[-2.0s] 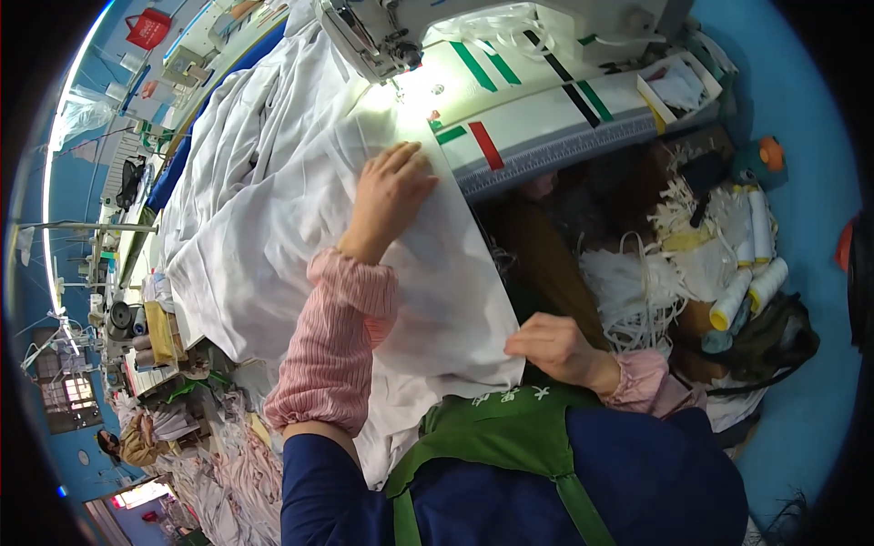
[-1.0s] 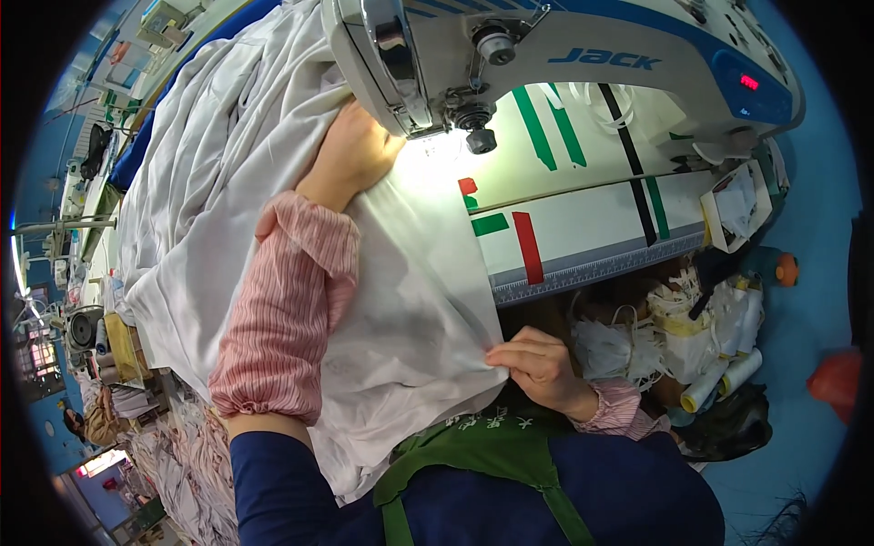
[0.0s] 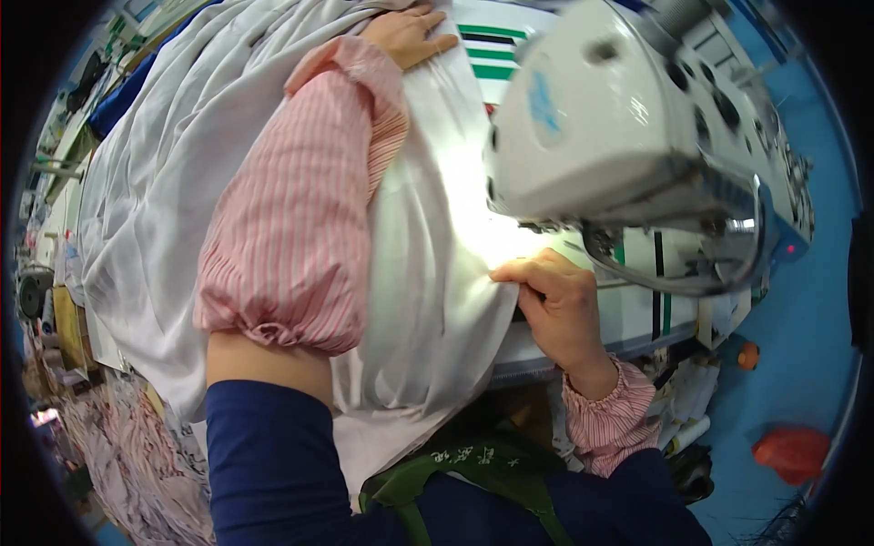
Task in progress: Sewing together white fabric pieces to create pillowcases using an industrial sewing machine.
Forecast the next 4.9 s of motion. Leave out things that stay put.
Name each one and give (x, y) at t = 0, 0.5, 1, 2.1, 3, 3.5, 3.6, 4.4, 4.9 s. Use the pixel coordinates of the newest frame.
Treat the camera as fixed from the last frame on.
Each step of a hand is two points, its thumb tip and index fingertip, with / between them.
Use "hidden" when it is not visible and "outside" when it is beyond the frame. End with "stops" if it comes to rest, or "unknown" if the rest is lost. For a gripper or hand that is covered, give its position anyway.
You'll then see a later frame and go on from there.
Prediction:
white pillowcase fabric: (403, 253) (413, 226) (412, 220) (399, 236) (357, 282) (373, 332) (370, 310) (389, 290) (391, 285)
left hand: (447, 41)/(445, 20) (437, 21)/(431, 14) (435, 30)/(424, 27) (416, 53)/(414, 34) (451, 198)/(452, 179) (449, 195)/(446, 137) (449, 181)/(440, 123) (443, 119)/(450, 82) (433, 131)/(423, 105)
right hand: (518, 285)/(498, 275) (524, 252)/(506, 244) (819, 250)/(824, 237) (792, 245)/(783, 230) (449, 381)/(423, 373) (491, 493)/(499, 486) (490, 487)/(501, 469) (478, 310)/(492, 264) (481, 372)/(490, 334)

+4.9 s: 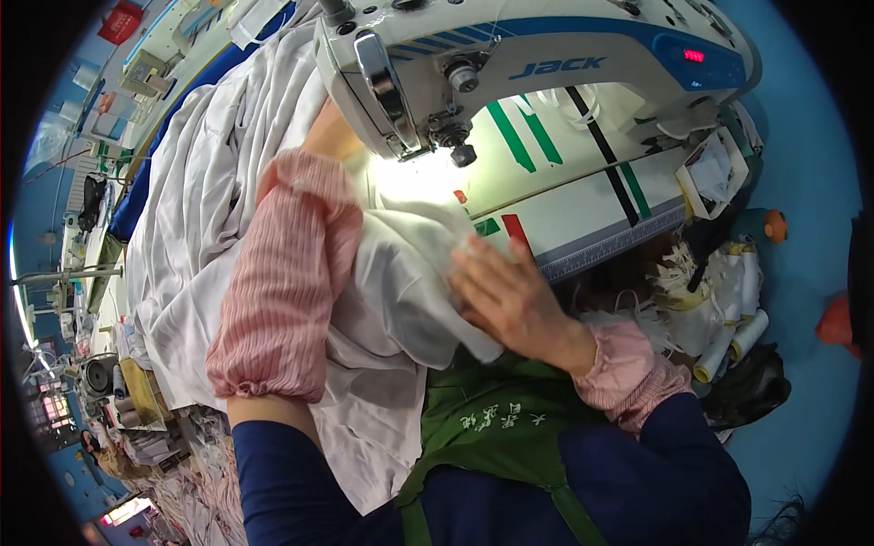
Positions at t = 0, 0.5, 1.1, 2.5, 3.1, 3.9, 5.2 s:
white pillowcase fabric: (376, 259) (318, 282) (349, 270) (372, 267) (370, 257) (303, 264) (304, 257)
left hand: (375, 133)/(361, 117) (433, 286)/(436, 256) (411, 187)/(395, 151) (410, 185)/(389, 149) (393, 160)/(391, 120) (416, 268)/(420, 231) (426, 202)/(415, 203)
right hand: (469, 308)/(458, 269) (475, 351)/(467, 336) (456, 270)/(448, 249) (460, 177)/(461, 165) (463, 225)/(449, 224) (453, 167)/(451, 149) (437, 146)/(416, 131)

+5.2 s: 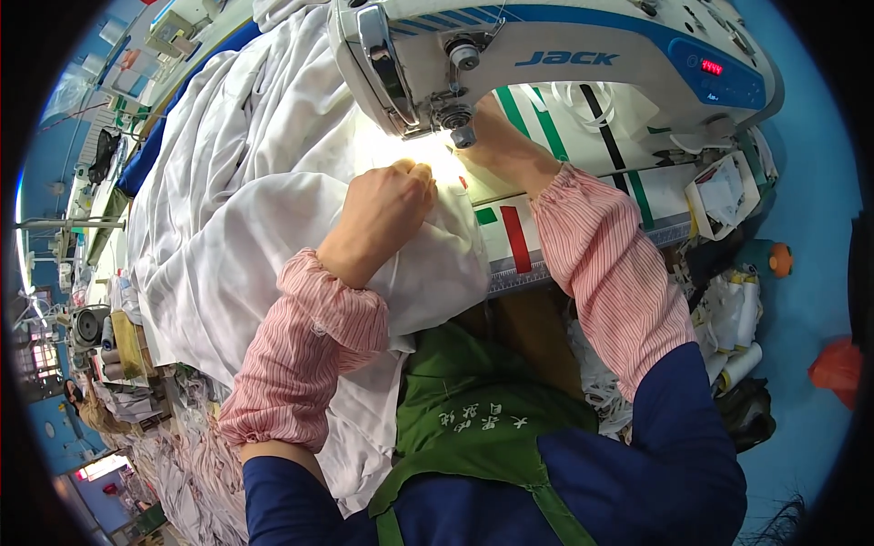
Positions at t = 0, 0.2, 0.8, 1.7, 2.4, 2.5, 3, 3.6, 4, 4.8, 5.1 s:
white pillowcase fabric: (300, 225) (302, 222) (306, 225) (305, 255) (306, 224) (306, 224) (307, 221) (280, 277) stops
metal bobbin case: hidden hidden hidden hidden hidden hidden hidden hidden (530, 271) (494, 154) (552, 208)
bobbin full of white thread: hidden hidden hidden hidden hidden hidden hidden outside outside (615, 134) (595, 220)
empty metal bobbin: hidden hidden hidden hidden hidden hidden hidden hidden (532, 274) (506, 156) hidden
left hand: (428, 185)/(417, 185) (429, 182)/(417, 182) (434, 183)/(429, 170) (465, 344)/(473, 330) (493, 300)/(490, 286) (493, 300)/(490, 286) (488, 293)/(484, 278) (462, 289)/(472, 279) (518, 270)/(541, 254) (505, 163)/(508, 135) (537, 203)/(552, 171)
right hand: (446, 132)/(428, 115) (454, 141)/(444, 127) (459, 150)/(458, 138) (450, 292)/(444, 275) (454, 299)/(458, 281) (453, 300)/(457, 280) (455, 299)/(460, 283) (481, 251)/(487, 224) outside outside (588, 239)/(598, 205)

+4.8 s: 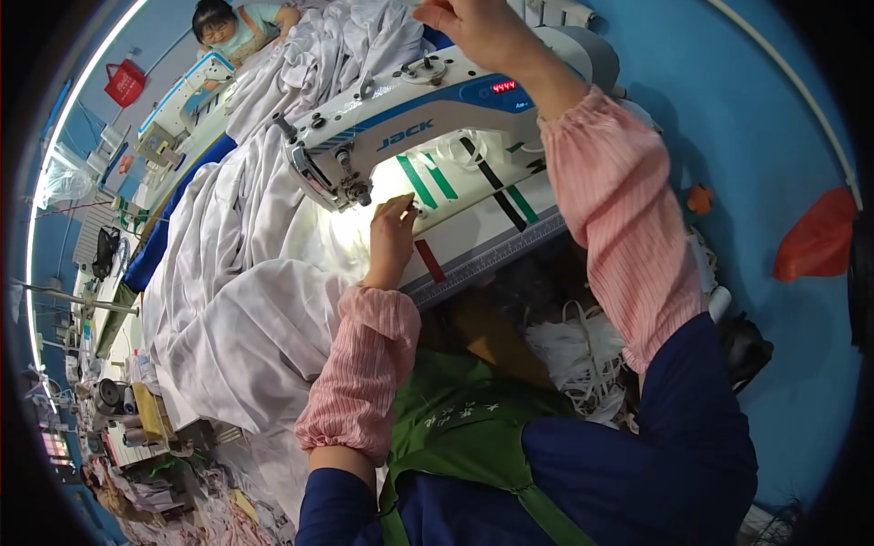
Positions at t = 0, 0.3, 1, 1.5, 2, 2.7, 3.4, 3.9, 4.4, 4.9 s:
metal bobbin case: (407, 209) (433, 227) (457, 227) (464, 209) (472, 239) (446, 249) (470, 269) (464, 271) (470, 274) (473, 282)
bobbin full of white thread: (436, 166) (438, 218) (463, 223) (467, 210) (475, 239) (480, 246) (472, 268) (465, 271) (472, 273) (479, 274)
left hand: (416, 213)/(414, 193) (419, 226)/(429, 204) (441, 222)/(442, 216) (446, 206)/(458, 200) (461, 248)/(474, 223) (450, 255)/(451, 235) (465, 274)/(468, 267) (464, 282)/(456, 271) (473, 289)/(469, 269) (459, 279)/(479, 262)
right hand: (417, 20)/(445, 27) (446, 233)/(437, 209) (469, 210)/(474, 204) (500, 205)/(503, 199) (478, 241)/(470, 225) (484, 253)/(477, 220) (485, 273)/(482, 255) (500, 259)/(503, 250) (480, 275)/(481, 265) (486, 283)/(485, 274)

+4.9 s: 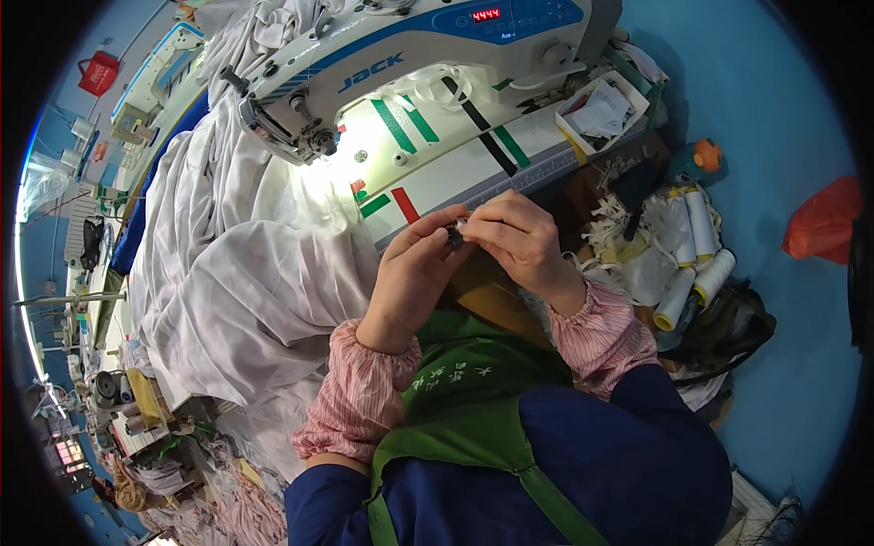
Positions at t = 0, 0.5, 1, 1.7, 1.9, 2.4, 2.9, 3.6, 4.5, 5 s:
metal bobbin case: (455, 233) (460, 234) (464, 234) (462, 242) (465, 244) (455, 245) (460, 254) (459, 272) hidden hidden
bobbin full of white thread: (462, 225) (461, 233) (461, 237) (462, 242) (465, 244) hidden hidden (462, 272) hidden hidden
left hand: (440, 231)/(463, 211) (461, 237)/(475, 219) (471, 261)/(485, 212) (466, 246)/(461, 223) (466, 249)/(464, 232) (454, 246)/(451, 233) (456, 253)/(456, 243) (453, 268)/(458, 264) (381, 260)/(375, 256) (382, 260)/(375, 255)
right hand: (471, 235)/(469, 224) (469, 244)/(471, 235) (480, 247)/(473, 241) (493, 204)/(502, 199) (492, 191)/(502, 189) (470, 248)/(469, 233) (479, 219)/(485, 216) (486, 228)/(489, 221) (446, 190)/(447, 171) (441, 194)/(442, 173)

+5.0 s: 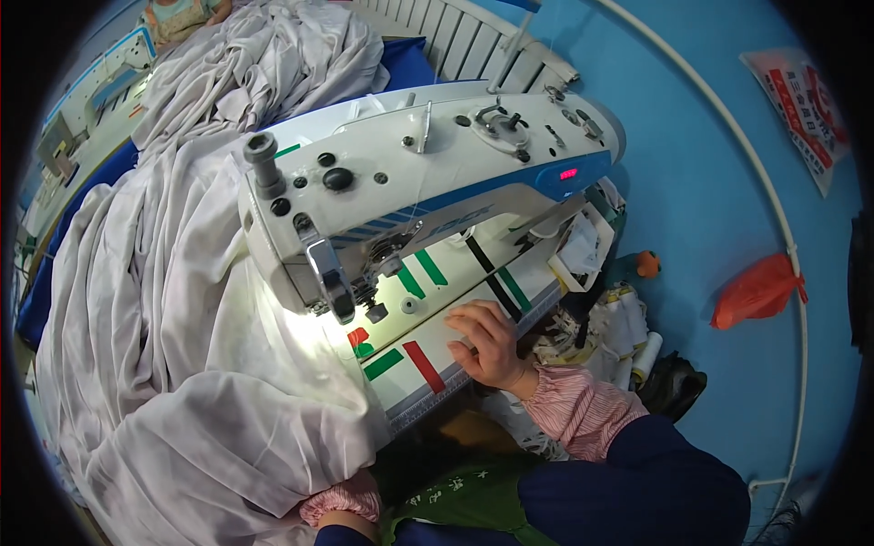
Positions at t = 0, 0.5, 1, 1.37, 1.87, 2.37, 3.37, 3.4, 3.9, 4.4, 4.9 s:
empty metal bobbin: (408, 304) (408, 304) (408, 304) (408, 304) (408, 304) (408, 304) (458, 310) (480, 317) (560, 377) (571, 386) (576, 387)
left hand: (330, 386)/(320, 379) (329, 386)/(319, 379) (329, 387)/(317, 380) (322, 385)/(309, 378) (483, 475)/(488, 455) (398, 369)/(395, 356) (449, 324)/(445, 308) (466, 332)/(462, 314) (540, 376)/(539, 353) (521, 378)/(522, 376) (536, 376)/(530, 374)
right hand: (450, 342)/(450, 319) (443, 343)/(445, 320) (441, 344)/(444, 321) (439, 340)/(442, 319) (583, 112)/(579, 95) (579, 118)/(574, 112) (605, 344)/(606, 337) (597, 351)/(598, 344) (560, 371)/(574, 365) (564, 373)/(574, 366) (568, 374)/(586, 369)

